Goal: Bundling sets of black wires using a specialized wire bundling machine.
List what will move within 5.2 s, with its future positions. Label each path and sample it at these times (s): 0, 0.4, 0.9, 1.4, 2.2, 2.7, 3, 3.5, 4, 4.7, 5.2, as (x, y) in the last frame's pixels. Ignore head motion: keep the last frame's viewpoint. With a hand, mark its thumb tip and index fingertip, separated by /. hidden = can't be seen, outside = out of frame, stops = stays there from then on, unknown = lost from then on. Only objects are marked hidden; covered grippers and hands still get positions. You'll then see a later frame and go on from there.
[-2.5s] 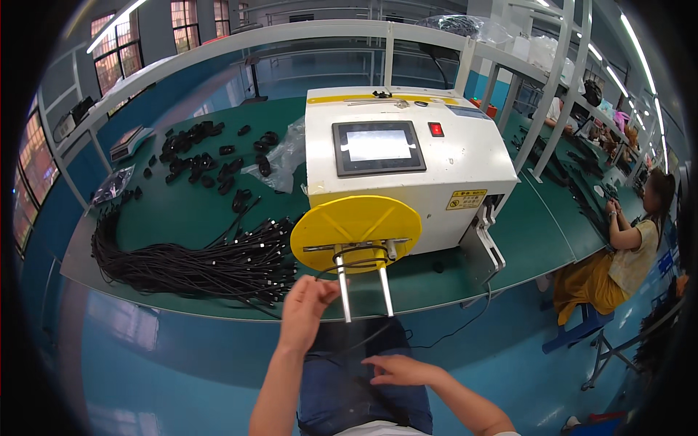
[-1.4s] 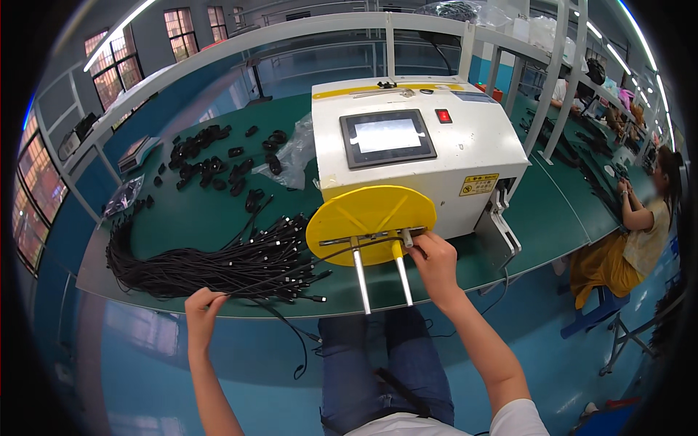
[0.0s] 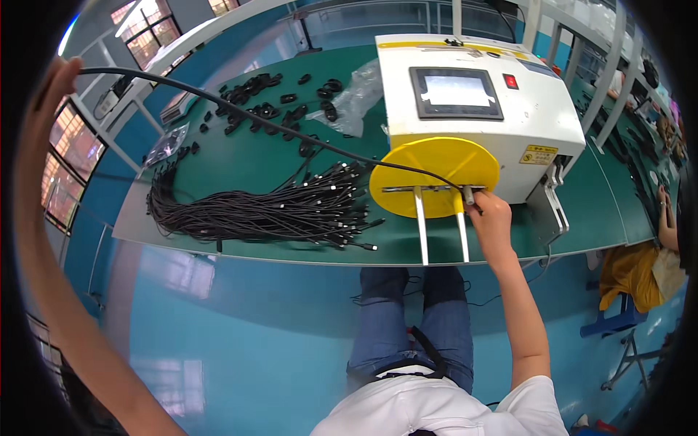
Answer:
black cable: (234, 109) (311, 246) (332, 251) (373, 219) (366, 192) (353, 217) (350, 219) (353, 215) (364, 228) (445, 215) (443, 230)
right hand: (464, 204)/(470, 202) (466, 208)/(472, 205) (469, 209)/(474, 207) (466, 210)/(469, 206) (457, 210)/(466, 209) (458, 210)/(470, 213) (459, 212)/(471, 214) (495, 237)/(507, 241) (496, 248)/(507, 252) (485, 256)/(495, 260) (475, 260)/(479, 257)

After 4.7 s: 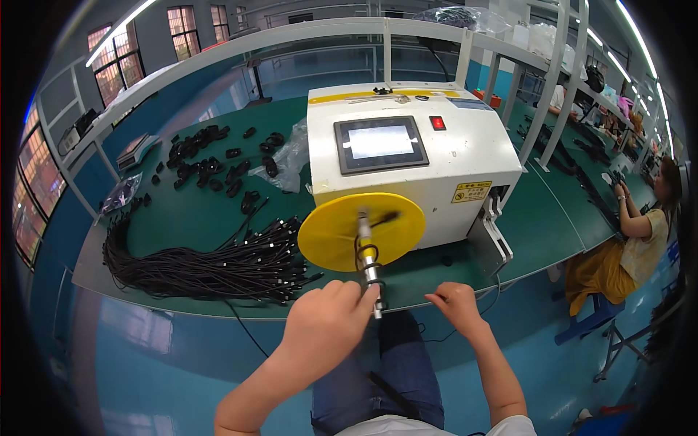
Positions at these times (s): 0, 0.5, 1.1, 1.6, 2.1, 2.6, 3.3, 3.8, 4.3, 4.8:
black cable: (370, 267) (371, 280) (368, 281) (369, 278) (374, 278) (383, 280) (385, 284) stops
left hand: (352, 310)/(367, 293) (346, 318)/(356, 296) (342, 316)/(342, 308) (348, 317)/(351, 310) (351, 326)/(323, 274) (362, 289)/(363, 252) (359, 289)/(361, 257) (357, 286)/(360, 252) (355, 287)/(360, 250) (359, 299)/(366, 249)
right hand: (428, 297)/(439, 299) (414, 303)/(418, 299) (393, 301)/(388, 294) (395, 304)/(388, 297) (401, 303)/(386, 298) (411, 291)/(404, 285) (404, 289)/(401, 280) (402, 286)/(399, 278) (388, 254)/(386, 250) (384, 260)/(381, 250)

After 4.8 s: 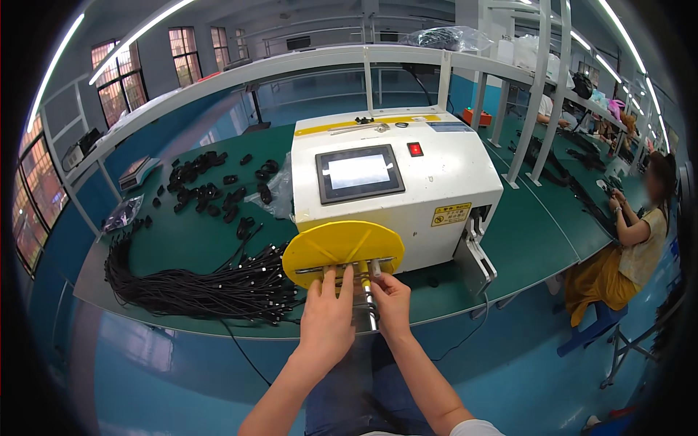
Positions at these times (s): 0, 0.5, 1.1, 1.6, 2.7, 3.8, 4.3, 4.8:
black cable: (365, 305) (363, 301) (366, 307) (360, 381) (353, 364) (358, 357) (361, 357) (358, 362)
left hand: (343, 318)/(348, 270) (344, 318)/(349, 271) (348, 319)/(351, 295) (371, 387)/(368, 369) (368, 375)/(357, 362) (338, 362)/(354, 344) (343, 365)/(353, 344) (344, 368)/(348, 348)
right hand: (369, 281)/(367, 272) (368, 291)/(364, 278) (376, 321)/(370, 305) (372, 382)/(371, 375) (348, 363)/(340, 349) (362, 337)/(360, 343) (362, 341)/(356, 345) (359, 350)/(350, 351)

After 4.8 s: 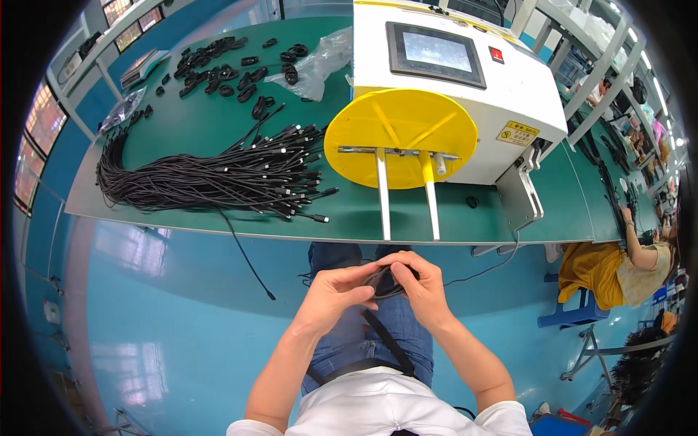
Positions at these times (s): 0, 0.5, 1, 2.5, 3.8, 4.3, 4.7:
black cable: (388, 281) (380, 295) (384, 272) (421, 223) (412, 255) (404, 257) (402, 262)
left hand: (372, 287)/(376, 262) (380, 292)/(381, 245) (403, 282)/(396, 265) (435, 229)/(430, 227) (406, 257)/(398, 249) (416, 259)/(407, 242) (394, 259)/(427, 248)
right hand: (393, 266)/(382, 266) (379, 273)/(376, 272) (459, 220)/(463, 214) (464, 211)/(468, 213) (414, 268)/(406, 252) (428, 257)/(422, 250) (420, 265)/(415, 262)

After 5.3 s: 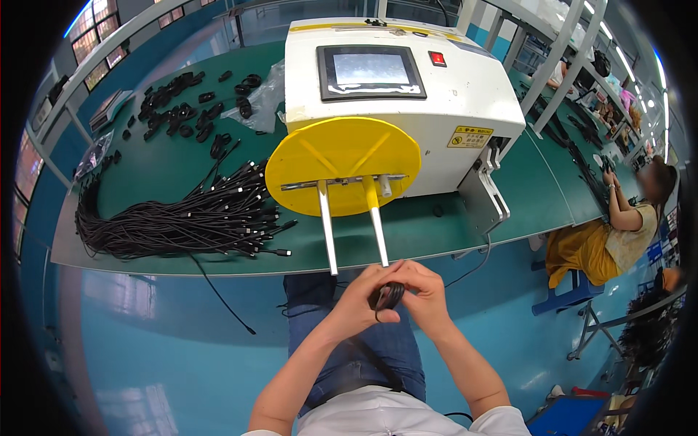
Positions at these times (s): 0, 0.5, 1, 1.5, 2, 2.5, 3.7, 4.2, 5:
black cable: (387, 296) (396, 294) (395, 291) (378, 286) (372, 285) (374, 290) (368, 305) (375, 290) (372, 291)
left hand: (402, 324)/(402, 268) (404, 316)/(409, 267) (381, 289)/(396, 261) (360, 284)/(366, 263) (362, 290)/(349, 251) (359, 292)/(369, 264) (350, 298)/(358, 275) (361, 304)/(357, 299) (369, 303)/(370, 301)
right hand: (391, 291)/(382, 283) (401, 285)/(396, 273) (407, 281)/(404, 271) (403, 287)/(402, 252) (392, 281)/(389, 250) (392, 287)/(387, 271) (373, 327)/(375, 300) (371, 318)/(375, 304) (376, 312)/(374, 309)

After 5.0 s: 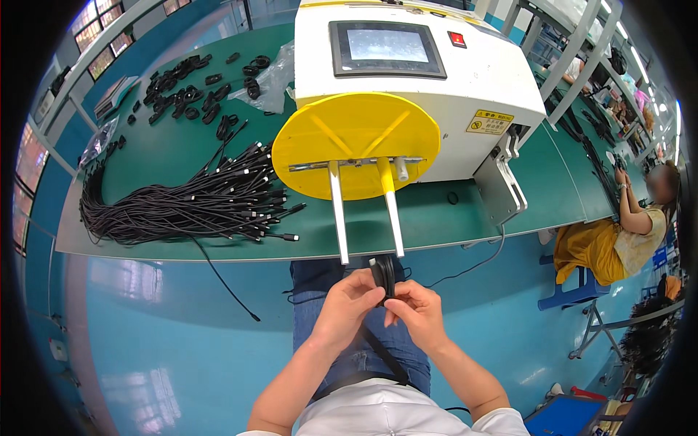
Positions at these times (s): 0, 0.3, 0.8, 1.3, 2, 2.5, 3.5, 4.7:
black cable: (383, 279) (379, 286) (377, 288) (364, 293) (357, 282) (368, 304) (363, 306) (350, 291)
left hand: (379, 292)/(380, 290) (371, 274)/(373, 254) (367, 270)/(368, 251) (381, 284)/(380, 283) (336, 264)/(353, 246) (362, 295)/(377, 278) (361, 300)/(374, 283) (353, 316)/(341, 286)
right hand: (387, 302)/(385, 298) (394, 297)/(386, 289) (383, 285)/(380, 269) (366, 311)/(359, 284) (375, 305)/(373, 296) (383, 295)/(383, 287) (374, 301)/(379, 293) (363, 281)/(362, 278)

